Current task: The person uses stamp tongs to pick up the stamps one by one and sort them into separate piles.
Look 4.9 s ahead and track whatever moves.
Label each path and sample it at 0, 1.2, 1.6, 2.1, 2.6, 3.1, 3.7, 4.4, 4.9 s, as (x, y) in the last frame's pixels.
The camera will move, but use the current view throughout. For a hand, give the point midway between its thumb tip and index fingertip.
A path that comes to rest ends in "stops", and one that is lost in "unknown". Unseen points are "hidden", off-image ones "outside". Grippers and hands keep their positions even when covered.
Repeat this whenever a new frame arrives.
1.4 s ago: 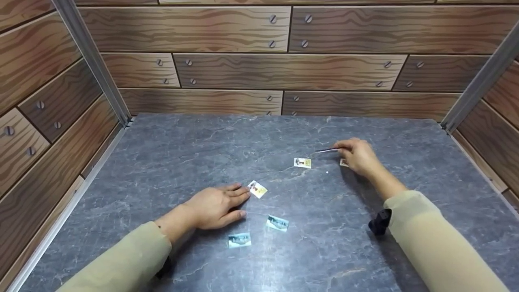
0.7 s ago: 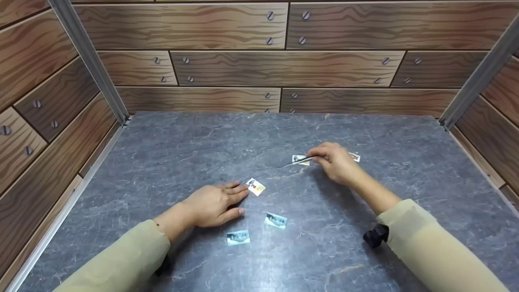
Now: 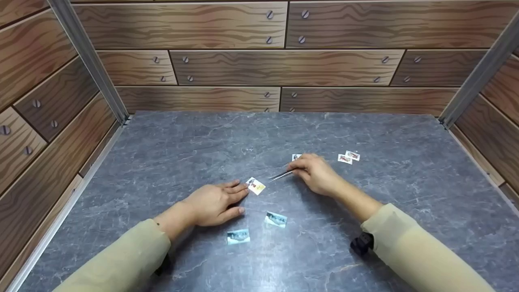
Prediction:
white and yellow stamp: (255, 186) (255, 186) (255, 186) (255, 186) (255, 186) (255, 185) (255, 185) (259, 183) (268, 175)

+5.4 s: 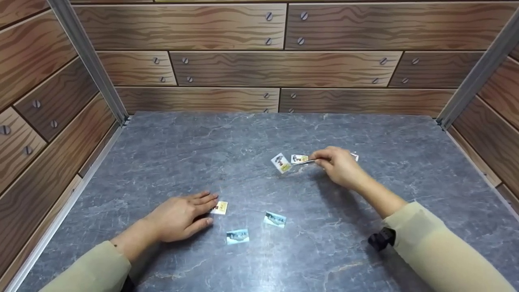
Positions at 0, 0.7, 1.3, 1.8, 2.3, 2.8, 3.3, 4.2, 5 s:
metal stamp tongs: (305, 162) (323, 154) (325, 156) (326, 157) (326, 159) (326, 158) (334, 156) (306, 160) (258, 185)
white and yellow stamp: (281, 163) (299, 152) (302, 154) stops
right hand: (319, 165) (337, 157) (339, 159) (339, 160) (338, 161) (338, 161) (347, 160) (318, 162) (273, 186)

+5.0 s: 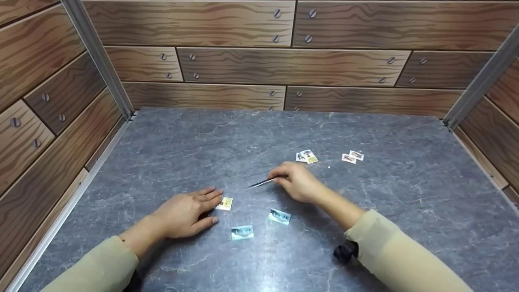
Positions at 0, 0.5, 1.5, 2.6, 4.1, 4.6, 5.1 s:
metal stamp tongs: (264, 182) (255, 190) (246, 192) (249, 191) (316, 159) (331, 150) (334, 151)
white and yellow stamp: (224, 204) (224, 204) (224, 204) (225, 203) (291, 160) (307, 148) (310, 148)
left hand: (230, 209) (230, 209) (230, 209) (230, 207) (273, 231) unknown
right hand: (278, 183) (268, 191) (260, 193) (264, 191) (331, 162) (346, 154) (348, 155)

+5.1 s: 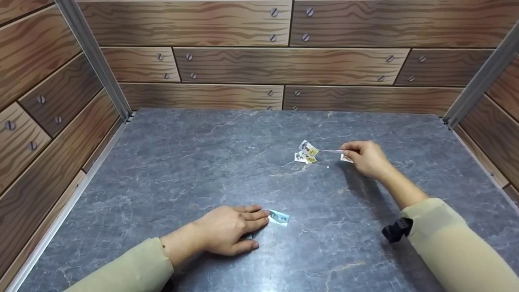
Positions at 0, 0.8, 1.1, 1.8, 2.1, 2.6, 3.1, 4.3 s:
metal stamp tongs: (332, 151) (332, 152) (333, 152) (341, 152) (335, 163) (319, 195) (312, 211) (304, 210)
right hand: (347, 155) (346, 156) (347, 157) (356, 156) (350, 167) (333, 195) (324, 210) (318, 209)

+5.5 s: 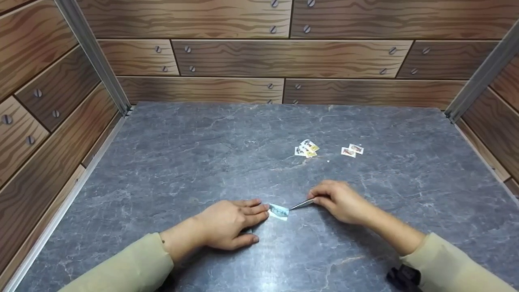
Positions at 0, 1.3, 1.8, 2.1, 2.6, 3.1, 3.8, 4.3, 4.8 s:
metal stamp tongs: (304, 203) (317, 191) (336, 161) (343, 149) (349, 152) (357, 162) (363, 173) (362, 176) (368, 176)
blue stamp: (278, 212) (291, 195) (310, 160) (318, 145) (325, 148) (331, 159) (335, 171) (336, 175) (339, 175)
left hand: (272, 227) (240, 237) stops
right hand: (316, 204) (332, 192) (351, 166) (357, 154) (362, 156) (370, 165) (374, 176) (374, 178) (380, 178)

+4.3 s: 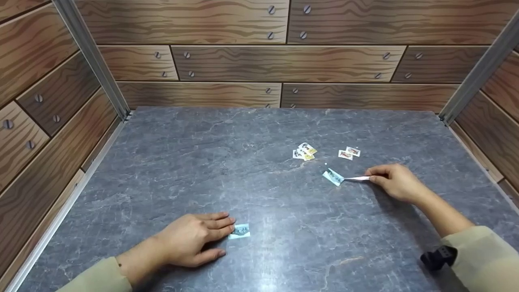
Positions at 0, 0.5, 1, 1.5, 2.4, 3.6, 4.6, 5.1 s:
metal stamp tongs: (359, 178) (365, 178) (361, 167) (310, 179) (272, 214) (262, 218) (299, 204) (339, 185)
blue stamp: (238, 231) (238, 231) (238, 231) (238, 231) (238, 231) (239, 231) (273, 213) (312, 188)
right hand: (371, 180) (377, 180) (374, 170) (324, 181) (288, 213) (279, 216) (313, 203) (353, 186)

